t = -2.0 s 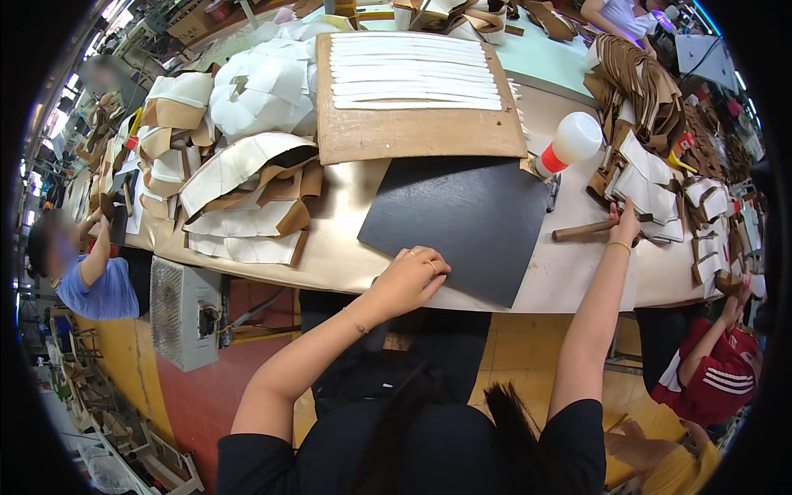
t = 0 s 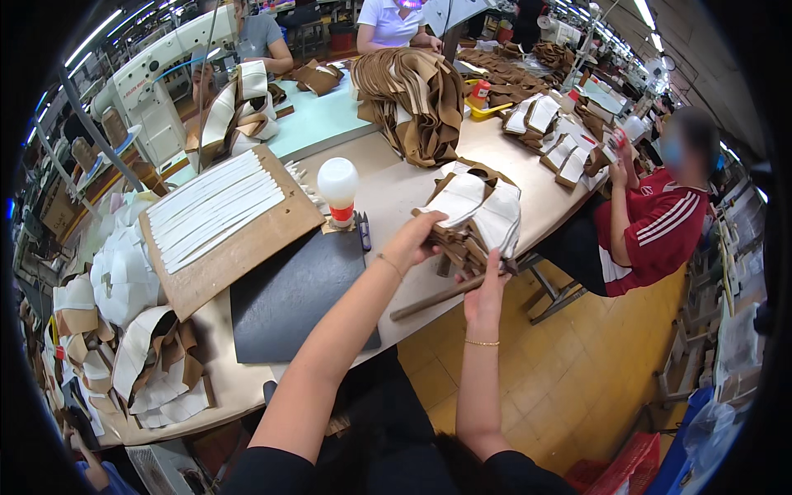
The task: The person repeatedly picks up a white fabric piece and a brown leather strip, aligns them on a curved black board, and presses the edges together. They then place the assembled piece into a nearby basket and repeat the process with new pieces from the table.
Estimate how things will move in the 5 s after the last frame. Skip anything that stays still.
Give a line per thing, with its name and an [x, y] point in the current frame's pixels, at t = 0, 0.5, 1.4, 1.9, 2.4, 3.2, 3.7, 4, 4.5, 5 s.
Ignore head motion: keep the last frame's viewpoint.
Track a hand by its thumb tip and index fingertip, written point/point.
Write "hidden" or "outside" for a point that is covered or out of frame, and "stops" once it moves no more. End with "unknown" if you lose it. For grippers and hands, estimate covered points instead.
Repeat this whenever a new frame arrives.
wooden-handled hammer: [443, 296] [500, 297] [623, 294] [545, 196] [333, 428] [307, 440] [298, 420] [287, 408] [291, 396] [273, 404]
stack of white and brown leather pieces: [474, 217] [497, 211] [534, 190] [439, 252] [431, 259] stops
left hand: [447, 214]/[447, 220] [467, 265]/[459, 267] [368, 248]/[420, 257] [373, 279]/[365, 266] [385, 357]/[384, 326] [370, 377]/[381, 361] [285, 289]/[294, 283] [271, 288]/[280, 281] [299, 290]/[308, 287] [306, 288]/[306, 279]
right hand: [494, 252]/[498, 250] [532, 237]/[539, 230] [635, 141]/[613, 133] [532, 201]/[544, 195] [333, 414]/[324, 399] [304, 430]/[295, 419] [297, 417]/[291, 395] [290, 409]/[287, 388] [291, 405]/[297, 388] [270, 387]/[275, 373]

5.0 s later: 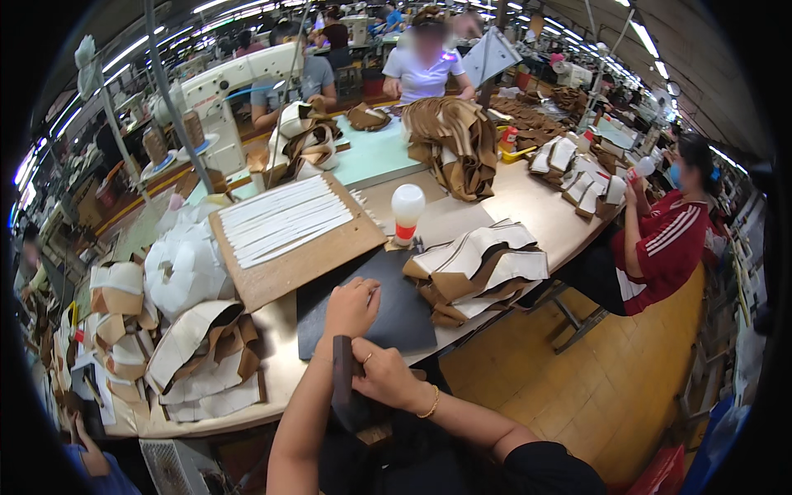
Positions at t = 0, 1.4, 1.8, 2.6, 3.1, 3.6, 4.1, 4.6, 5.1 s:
wooden-handled hammer: [346, 386] [359, 363] [461, 312] [461, 317] [455, 314] [458, 312] [485, 337] [467, 324] [433, 311]
white-lined brown leather piece: hidden hidden hidden [477, 251] [513, 241] [457, 142] [370, 333] [357, 343] [352, 345]
left hand: [378, 292]/[377, 285] [393, 332]/[393, 324] [418, 288]/[413, 283] [463, 267]/[453, 267] [507, 197]/[501, 202] [502, 61]/[485, 86] [314, 329]/[310, 330] [302, 350]/[297, 340] [379, 330]/[377, 315]
right hand: [344, 372]/[354, 356] [357, 377]/[367, 353] [448, 319]/[458, 312] [462, 328]/[469, 319] [454, 326]/[462, 314] [456, 323]/[463, 311] [471, 339]/[473, 335] [448, 325]/[458, 326] [427, 319]/[438, 308]

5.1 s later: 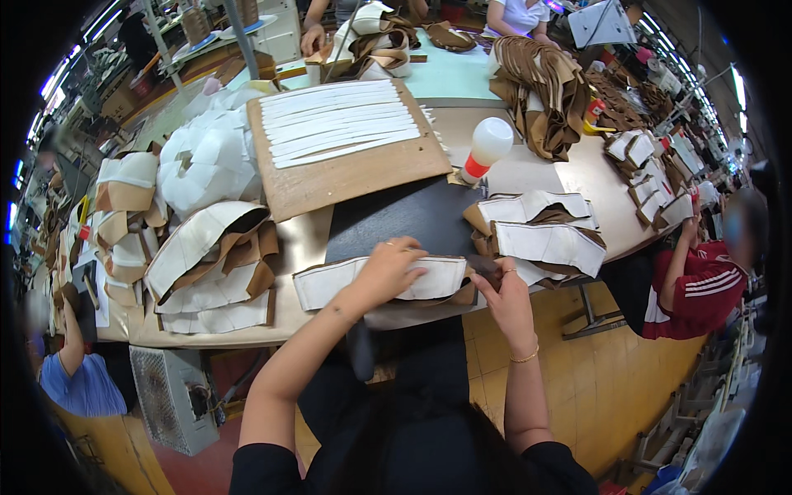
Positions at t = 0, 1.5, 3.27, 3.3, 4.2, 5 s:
wooden-handled hammer: [485, 269] [478, 256] [441, 269] [440, 269] [429, 252] [417, 251]
left hand: [418, 271]/[420, 253] [439, 268]/[432, 267] [419, 274]/[415, 271] [415, 275]/[413, 272] [393, 278]/[391, 268] [383, 280]/[382, 271]
right hand: [476, 277]/[490, 267] [472, 269]/[476, 250] [448, 280]/[449, 261] [448, 278]/[448, 260] [437, 264]/[438, 243] [425, 264]/[427, 243]

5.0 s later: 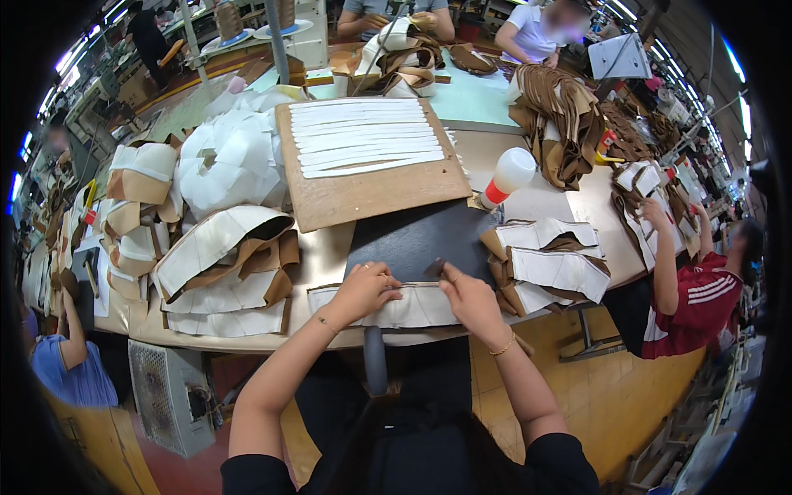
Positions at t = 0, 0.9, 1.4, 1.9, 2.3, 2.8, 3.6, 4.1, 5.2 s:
wooden-handled hammer: [436, 270] [455, 253] [442, 263] [432, 271] [427, 262] [427, 256] [405, 275] [409, 273] [385, 279]
white-lined brown leather piece: [402, 306] [425, 298] [424, 301] [422, 302] [421, 301] [422, 301] [429, 304] [435, 291] [438, 288]
left hand: [399, 296]/[398, 287] [432, 284]/[426, 273] [416, 293]/[412, 286] [405, 293]/[405, 287] [404, 294]/[403, 290] [398, 297]/[395, 291] [380, 304]/[381, 299] [384, 281]/[384, 277] [370, 296]/[366, 289]
right hand: [443, 283]/[446, 262] [455, 270]/[460, 249] [451, 273]/[453, 252] [439, 284]/[443, 267] [432, 277]/[435, 256] [422, 279]/[427, 259] [404, 295]/[404, 269] [416, 284]/[417, 265] [392, 294]/[391, 271]

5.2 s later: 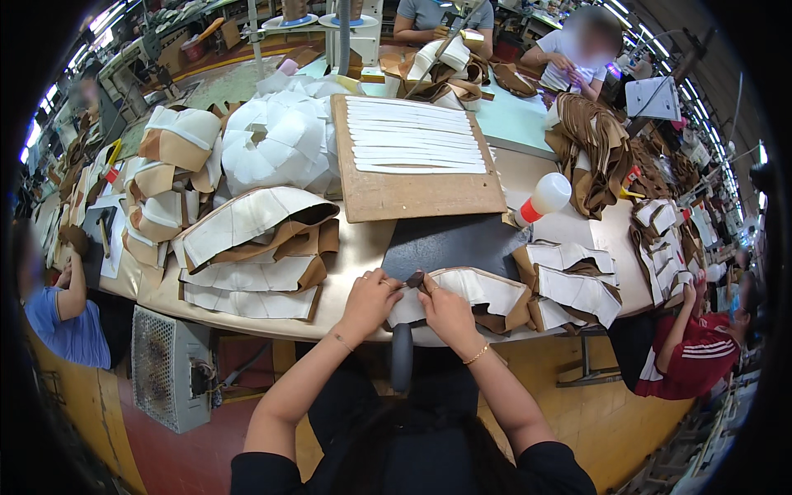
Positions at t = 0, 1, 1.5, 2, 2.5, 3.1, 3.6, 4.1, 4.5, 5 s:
wooden-handled hammer: [416, 281] [434, 251] [401, 267] [399, 249] [466, 266] [497, 293] [483, 292] [514, 318] [523, 312] [524, 317]
white-lined brown leather piece: [458, 297] [457, 288] [456, 290] [455, 288] [442, 285] [274, 164] [252, 229] stops
white-lined brown leather piece: [578, 293] [578, 293] [578, 293] [578, 293] [578, 293] [578, 293] [578, 293] [578, 293] [587, 293] [620, 259]
left hand: [398, 295]/[395, 289] [399, 274]/[395, 270] [389, 284]/[387, 278] [386, 285]/[375, 279] [389, 283]/[375, 280] [260, 95]/[247, 48] [168, 224]/[142, 219] [518, 262]/[515, 247] [544, 273]/[536, 263] [535, 209]/[525, 182]
right hand: [422, 296]/[423, 274] [432, 269]/[436, 247] [411, 271]/[412, 252] [398, 269]/[400, 244] [465, 279]/[463, 262] [494, 299]/[488, 295] [480, 297]/[477, 289] [511, 322]/[517, 313] [504, 317]/[511, 310] [524, 319]/[526, 315]

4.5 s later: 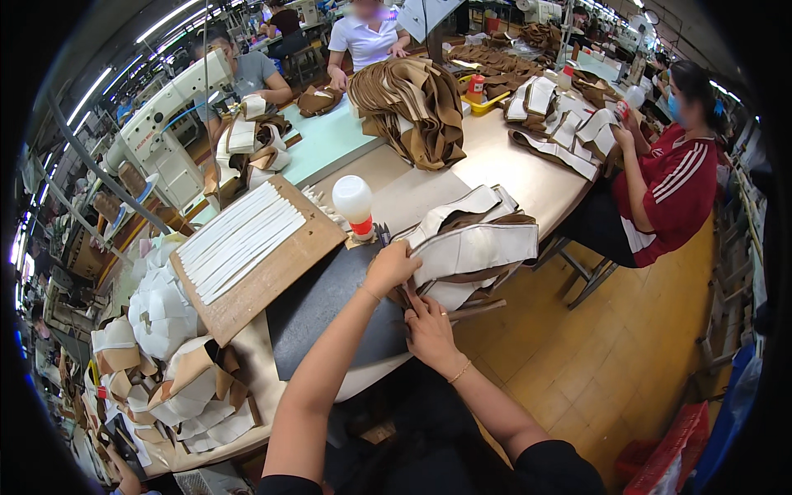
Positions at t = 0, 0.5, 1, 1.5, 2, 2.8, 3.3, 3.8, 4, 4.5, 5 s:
wooden-handled hammer: [427, 309] [431, 314] [480, 314] [421, 293] [361, 268] [368, 261] [365, 277] [360, 269] [360, 284] [353, 286] [345, 273]
white-lined brown leather piece: [474, 249] [376, 245] [310, 325] [313, 327] [322, 333] [319, 336] [319, 336] [319, 337] [316, 341] stops
left hand: [421, 262]/[409, 257] [288, 258]/[268, 243] [270, 354]/[264, 342] [382, 314]/[376, 297] [369, 282]/[366, 275] [368, 292]/[365, 290] [363, 294]/[362, 291] [355, 299]/[353, 294] [354, 303]/[353, 296] [339, 309]/[341, 302] [340, 310]/[339, 304]
right hand: [411, 326]/[411, 317] [431, 316]/[431, 311] [482, 278]/[478, 276] [413, 308]/[417, 295] [365, 279]/[368, 264] [372, 276]/[374, 259] [371, 283]/[371, 268] [366, 281]/[366, 262] [366, 291]/[366, 271] [362, 296]/[359, 277] [350, 292]/[349, 271]

